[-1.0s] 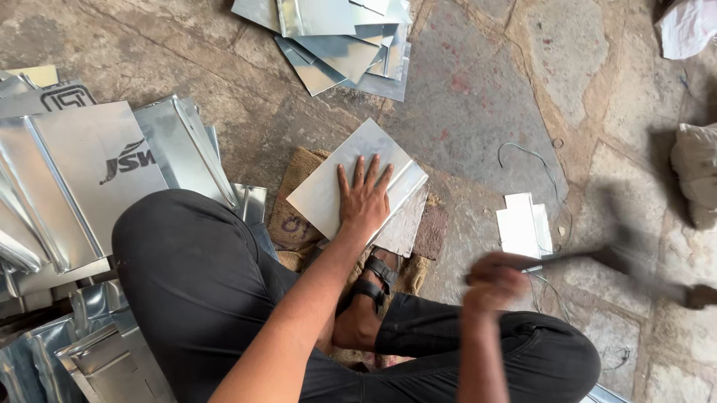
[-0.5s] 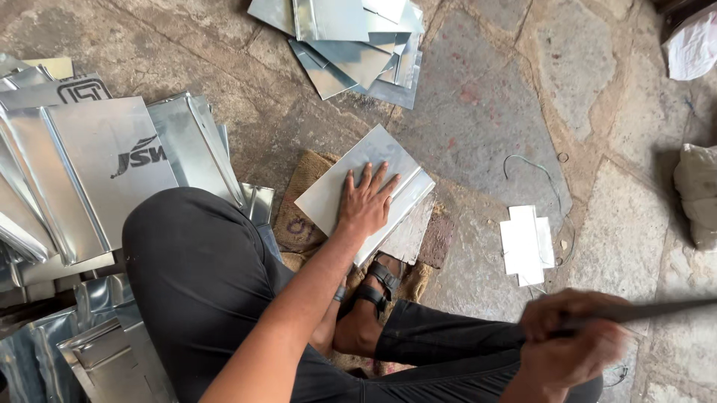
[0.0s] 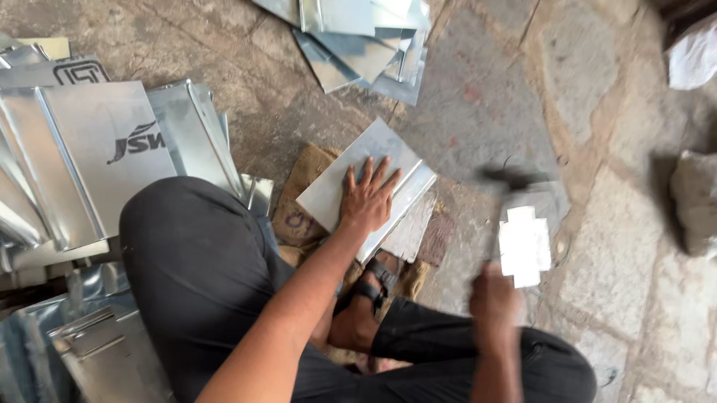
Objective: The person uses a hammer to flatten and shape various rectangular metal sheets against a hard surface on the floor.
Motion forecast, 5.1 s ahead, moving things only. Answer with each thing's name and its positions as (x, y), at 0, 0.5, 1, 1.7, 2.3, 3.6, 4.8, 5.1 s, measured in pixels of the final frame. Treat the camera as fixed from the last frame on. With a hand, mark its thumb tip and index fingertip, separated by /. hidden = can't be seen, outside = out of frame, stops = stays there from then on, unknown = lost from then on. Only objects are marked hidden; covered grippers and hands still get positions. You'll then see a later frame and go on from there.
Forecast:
metal hammer: (503, 218) (427, 229) (653, 374) (632, 344) (650, 374) (621, 276) (457, 257) outside
right hand: (486, 276)/(476, 287) (428, 266)/(420, 276) (596, 359)/(562, 332) (543, 314)/(521, 303) (624, 362)/(609, 339) (589, 324)/(558, 309) (445, 304)/(436, 320) (610, 392)/(558, 373)

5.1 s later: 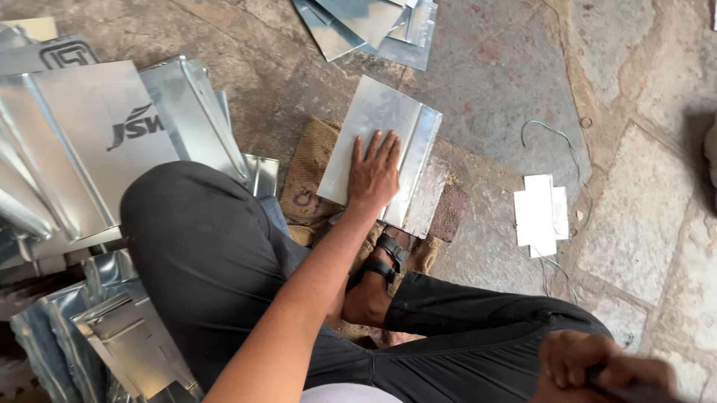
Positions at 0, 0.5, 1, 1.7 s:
metal hammer: (644, 393) (563, 238) (447, 236) (448, 242)
right hand: (622, 379)/(568, 356) (526, 299)/(499, 311) (448, 277)/(436, 296) (441, 290)/(431, 308)

